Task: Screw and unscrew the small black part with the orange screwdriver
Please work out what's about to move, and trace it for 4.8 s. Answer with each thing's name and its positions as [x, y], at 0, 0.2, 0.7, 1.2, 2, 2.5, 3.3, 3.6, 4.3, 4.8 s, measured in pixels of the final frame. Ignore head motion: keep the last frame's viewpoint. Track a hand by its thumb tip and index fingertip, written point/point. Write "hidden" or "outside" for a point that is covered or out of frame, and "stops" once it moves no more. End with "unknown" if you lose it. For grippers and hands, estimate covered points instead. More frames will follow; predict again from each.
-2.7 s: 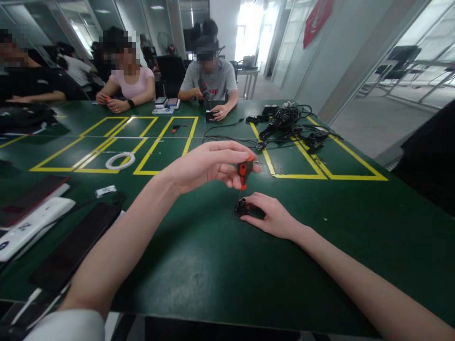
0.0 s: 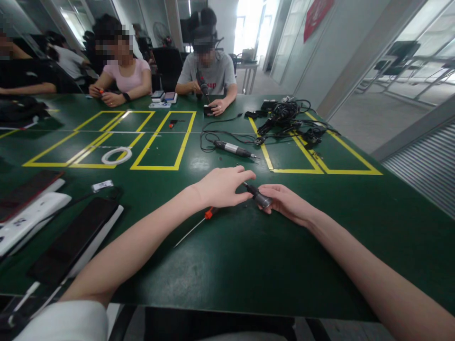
orange and black screwdriver: [209, 214] [209, 214] [209, 214] [209, 214] [209, 214] [207, 213] [207, 200] [218, 185] [238, 183] [241, 185]
small black part: [259, 197] [260, 200] [261, 200] [258, 201] [254, 190] [254, 189] [241, 205] stops
left hand: [250, 195]/[252, 181] [250, 200]/[253, 195] [252, 201]/[251, 197] [254, 204]/[248, 198] [232, 198]/[235, 182] [221, 207]/[220, 201] [223, 192]/[218, 193] [238, 169]/[224, 174] [264, 157]/[241, 172] [269, 160]/[243, 174]
right hand: [256, 190]/[257, 200] [256, 192]/[255, 202] [255, 192]/[255, 204] [251, 195]/[251, 199] [253, 190]/[253, 186] [251, 195]/[257, 182] [233, 215]/[235, 197] [233, 216]/[237, 203] [234, 212]/[234, 204] [234, 212]/[234, 204]

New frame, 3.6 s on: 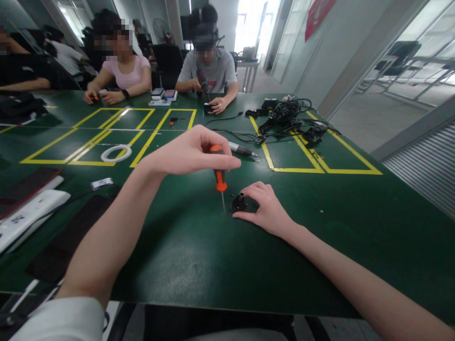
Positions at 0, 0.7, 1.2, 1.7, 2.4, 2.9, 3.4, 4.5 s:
orange and black screwdriver: [220, 182] [241, 180] [244, 182] [252, 172] [254, 178] [251, 174] [253, 174] [262, 176]
left hand: [239, 167]/[225, 172] [267, 155]/[242, 170] [271, 158]/[244, 172] [278, 168]/[250, 181] [271, 148]/[256, 164] [264, 146]/[262, 158] [258, 149]/[258, 157] [260, 164]/[243, 154]

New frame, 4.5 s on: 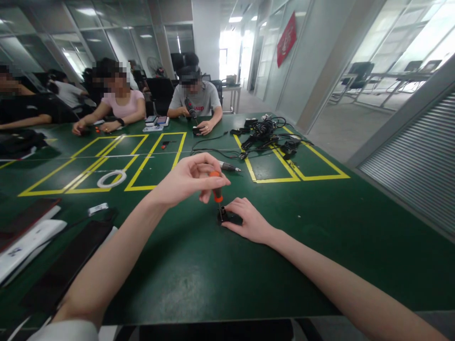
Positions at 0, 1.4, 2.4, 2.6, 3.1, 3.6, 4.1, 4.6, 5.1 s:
left hand: [229, 183]/[219, 175] [224, 190]/[242, 178] [229, 193]/[244, 177] [225, 190]/[247, 178] [231, 195]/[247, 181] [228, 191]/[253, 174] stops

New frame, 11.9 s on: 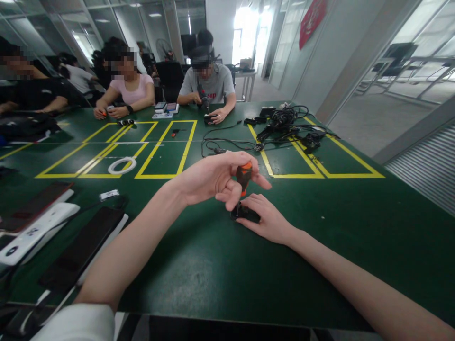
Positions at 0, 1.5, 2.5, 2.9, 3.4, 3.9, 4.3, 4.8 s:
left hand: [253, 160]/[253, 175] [255, 173]/[255, 176] [258, 179]/[255, 171] [256, 171]/[254, 175] [263, 180]/[252, 176] [265, 172]/[248, 173] [260, 160]/[250, 179] [261, 172]/[255, 182]
right hand: [236, 219]/[236, 211] [236, 219]/[236, 211] [238, 222]/[227, 207] [235, 219]/[232, 212] [236, 219]/[230, 211] [235, 219]/[233, 213] stops

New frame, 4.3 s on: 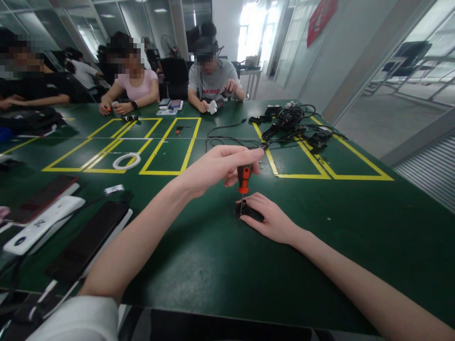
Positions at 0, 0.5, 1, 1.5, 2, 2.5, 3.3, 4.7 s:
left hand: [269, 157]/[257, 177] [270, 170]/[262, 180] [269, 172]/[260, 178] [267, 163]/[269, 165] [258, 163]/[257, 160] [267, 168]/[255, 160] [261, 181]/[277, 175] [258, 184]/[283, 174]

